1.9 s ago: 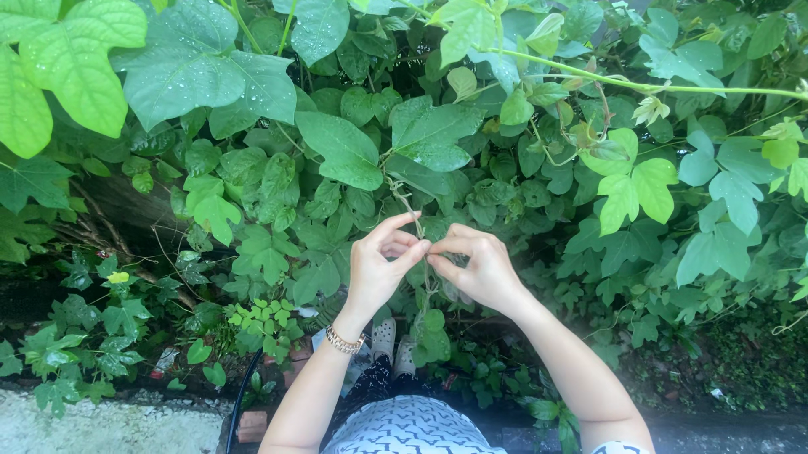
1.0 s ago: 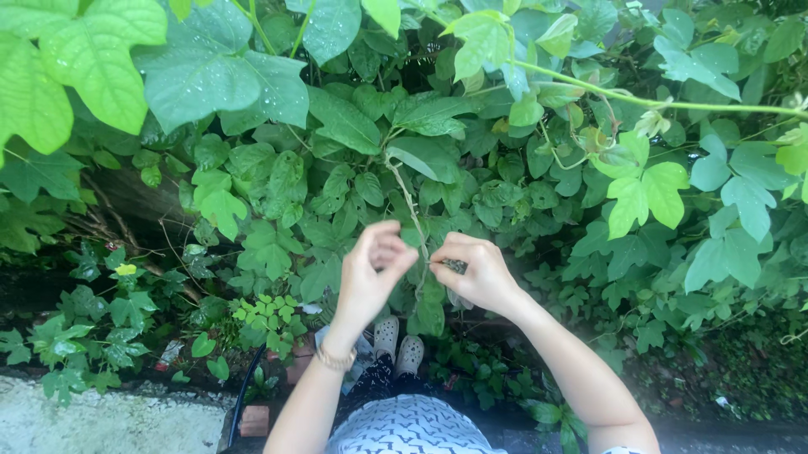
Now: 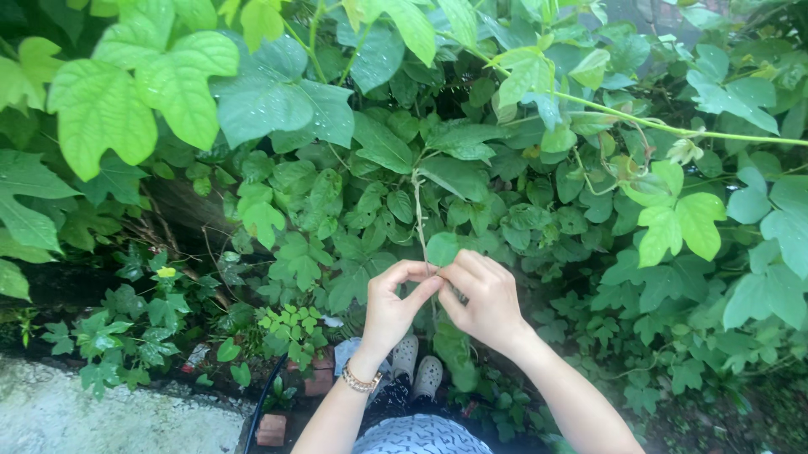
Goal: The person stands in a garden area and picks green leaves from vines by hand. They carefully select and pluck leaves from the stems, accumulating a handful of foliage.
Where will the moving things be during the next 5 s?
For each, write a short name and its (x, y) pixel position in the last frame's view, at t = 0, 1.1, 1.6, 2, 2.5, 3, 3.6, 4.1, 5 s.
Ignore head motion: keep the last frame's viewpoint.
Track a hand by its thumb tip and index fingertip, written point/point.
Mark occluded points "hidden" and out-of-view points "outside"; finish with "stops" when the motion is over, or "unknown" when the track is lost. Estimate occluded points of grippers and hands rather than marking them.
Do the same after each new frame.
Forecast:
bunch of picked green leaves: (460, 296) (495, 275) (469, 284) (474, 302) (457, 295) (483, 290) (471, 285) (461, 307) (460, 307)
twisted pale vine stem with leaves: (427, 262) (420, 260) (426, 251) (429, 242) (441, 262) (427, 264) (435, 261) (438, 266) (467, 256)
left hand: (436, 281)/(433, 272) (430, 272)/(427, 271) (434, 263)/(432, 261) (437, 253)/(435, 250) (430, 290)/(427, 272) (419, 283)/(420, 277) (428, 286)/(427, 283) (427, 291)/(424, 284) (434, 288)/(432, 283)
right hand: (442, 286)/(445, 277) (482, 248)/(483, 253) (448, 276)/(450, 269) (449, 305)/(457, 291) (438, 283)/(439, 279) (468, 273)/(467, 270) (462, 264)/(464, 265) (439, 298)/(436, 286) (440, 301)/(440, 289)

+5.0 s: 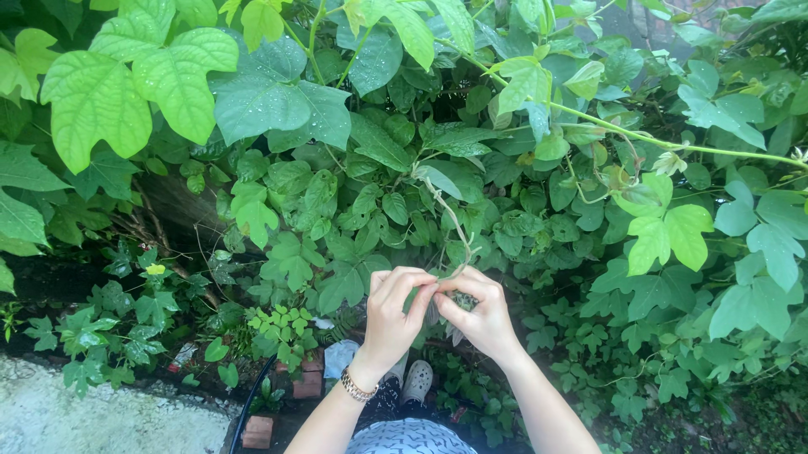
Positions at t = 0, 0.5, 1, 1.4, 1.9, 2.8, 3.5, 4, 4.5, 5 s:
bunch of picked green leaves: (458, 306) (480, 308) (455, 303) (453, 310) (477, 318) (471, 302) (458, 353) (446, 357) (441, 361) (477, 363)
twisted pale vine stem with leaves: (466, 256) (399, 240) (431, 254) (422, 265) (415, 258) (383, 262) (315, 285) (308, 296) (314, 303) (354, 293)
left hand: (433, 287)/(430, 282) (402, 261)/(399, 255) (432, 278)/(427, 260) (426, 293)/(421, 288) (433, 284)/(426, 279) (435, 274)/(429, 273) (404, 264)/(400, 261) (386, 285)/(384, 283) (382, 291)/(380, 290) (290, 313)/(264, 281)
right hand: (438, 301)/(438, 289) (473, 292)/(470, 288) (440, 295)/(439, 287) (441, 291)/(442, 287) (470, 300)/(461, 294) (461, 281)/(461, 276) (464, 316)/(453, 311) (448, 315)/(438, 316) (447, 324)/(442, 329) (477, 319)/(479, 336)

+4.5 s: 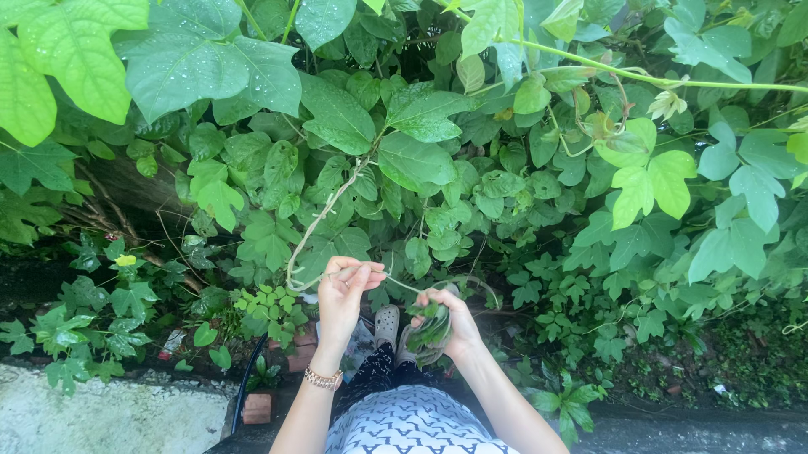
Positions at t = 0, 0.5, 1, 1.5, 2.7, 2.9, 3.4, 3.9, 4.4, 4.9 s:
bunch of picked green leaves: (431, 329) (466, 329) (479, 294) (478, 297) hidden hidden hidden (423, 229) (406, 212) (446, 230)
twisted pale vine stem with leaves: (297, 284) (338, 270) (338, 270) hidden hidden hidden hidden hidden hidden hidden
thin green vine with curled tip: hidden hidden hidden (534, 108) (402, 274) (405, 259) (427, 289) (425, 299) (423, 310) (426, 303)
left hand: (365, 266)/(363, 265) (273, 296)/(241, 266) (385, 263)/(390, 250) (409, 168)/(408, 140) (373, 239)/(385, 244) (386, 244)/(392, 239) (387, 246)/(389, 247) (382, 250)/(384, 251) stops
right hand: (434, 292)/(430, 298) (464, 285)/(467, 302) (470, 261)/(469, 257) (475, 258)/(472, 256) (392, 263)/(392, 257) (412, 252)/(414, 248) (409, 257)/(404, 247) (407, 199)/(406, 199) (399, 184)/(397, 184) (389, 202)/(387, 199)

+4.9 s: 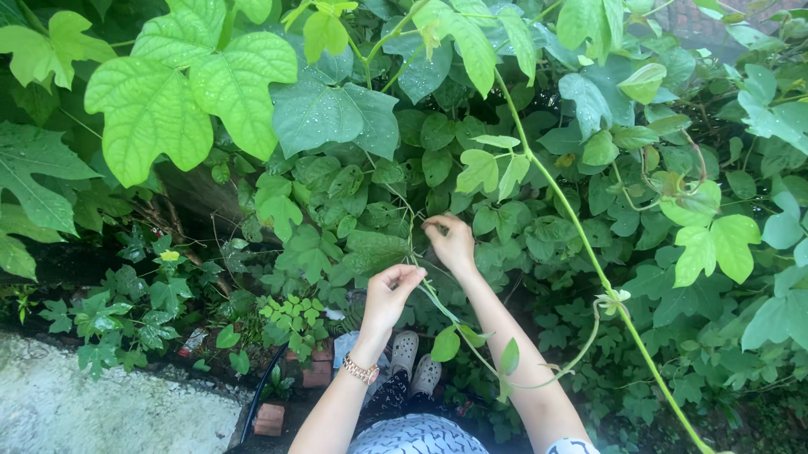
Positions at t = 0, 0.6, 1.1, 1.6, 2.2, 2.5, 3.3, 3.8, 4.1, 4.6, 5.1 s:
bunch of picked green leaves: (485, 260) (563, 303) (522, 310) (547, 308) (536, 313) (503, 307) (537, 344) (525, 372) (602, 358) (514, 329) (559, 352)
thin green vine with curled tip: (460, 330) (499, 310) (502, 298) (540, 289) (575, 278) (528, 279) (548, 307) (552, 349) (563, 314) (573, 303) (471, 319)
left hand: (422, 275)/(422, 275) (437, 244)/(439, 245) (445, 265)/(437, 265) (456, 266)/(457, 259) (483, 267)/(482, 262) (477, 276)/(478, 273) (464, 279)/(465, 277) (486, 323)/(483, 321) (464, 273)/(460, 270) (476, 281)/(475, 278) (401, 317)/(408, 284)
right hand: (427, 225)/(426, 222) (535, 281)/(529, 280) (495, 289)/(491, 286) (536, 265)/(528, 268) (522, 275)/(524, 274) (489, 284)/(493, 275) (522, 324)/(527, 309) (497, 347)/(506, 344) (593, 332)/(594, 342) (508, 304)/(507, 283) (567, 329)/(566, 334)

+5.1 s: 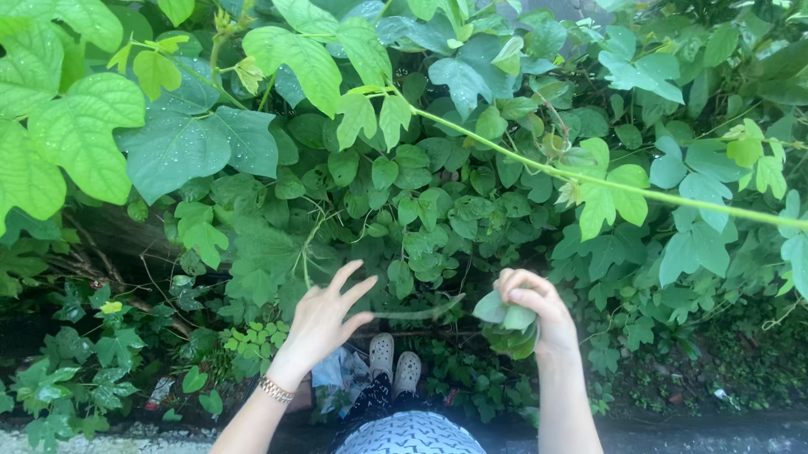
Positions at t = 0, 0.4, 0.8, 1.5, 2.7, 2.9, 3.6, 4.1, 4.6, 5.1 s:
bunch of picked green leaves: (509, 323) (475, 239) hidden hidden (446, 214) (398, 245) (360, 249) (352, 256) (345, 258) (327, 267)
left hand: (362, 322)/(365, 289) (344, 325)/(353, 309) (340, 295)/(351, 288) (398, 279)/(396, 274) (378, 219)/(387, 206) (352, 209)/(384, 180) (367, 231)/(361, 227) (361, 241)/(356, 229) (343, 238)/(344, 231) (327, 249)/(324, 238)
right hand: (512, 301)/(513, 305) (459, 216)/(457, 209) (412, 172)/(410, 166) (427, 149)/(432, 136) (444, 188)/(442, 188) (384, 239)/(386, 232) (391, 128)/(390, 125) (395, 124)/(404, 124) (395, 134)/(394, 139) (340, 97)/(340, 96)

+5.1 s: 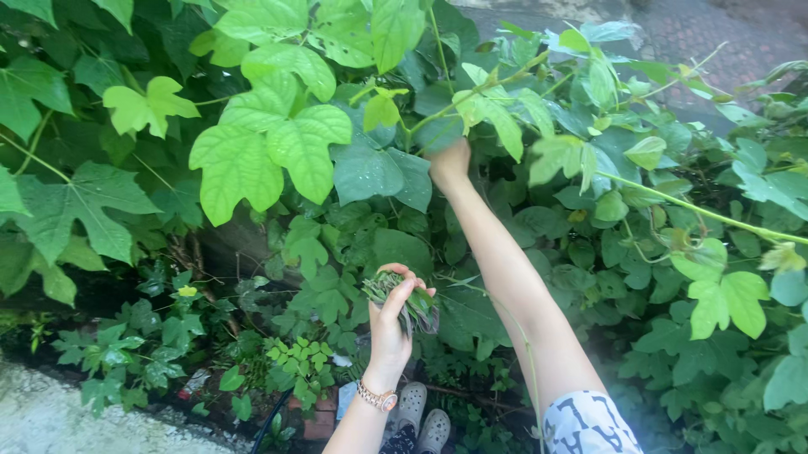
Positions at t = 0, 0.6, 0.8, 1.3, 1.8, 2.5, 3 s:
bunch of picked green leaves: (403, 300) (392, 302) (392, 303) (430, 294) (509, 304) (491, 308) (482, 303)
left hand: (407, 282)/(404, 271) (400, 284)/(397, 274) (400, 285)/(397, 275) (448, 286)/(441, 258) (545, 320)/(531, 299) (508, 306)/(507, 278) (500, 299)/(498, 276)
right hand: (431, 136)/(431, 135) (422, 123)/(422, 127) (455, 126)/(446, 127) (504, 193)/(496, 205) (546, 283)/(525, 273) (601, 185)/(571, 184) (565, 216)/(553, 212)

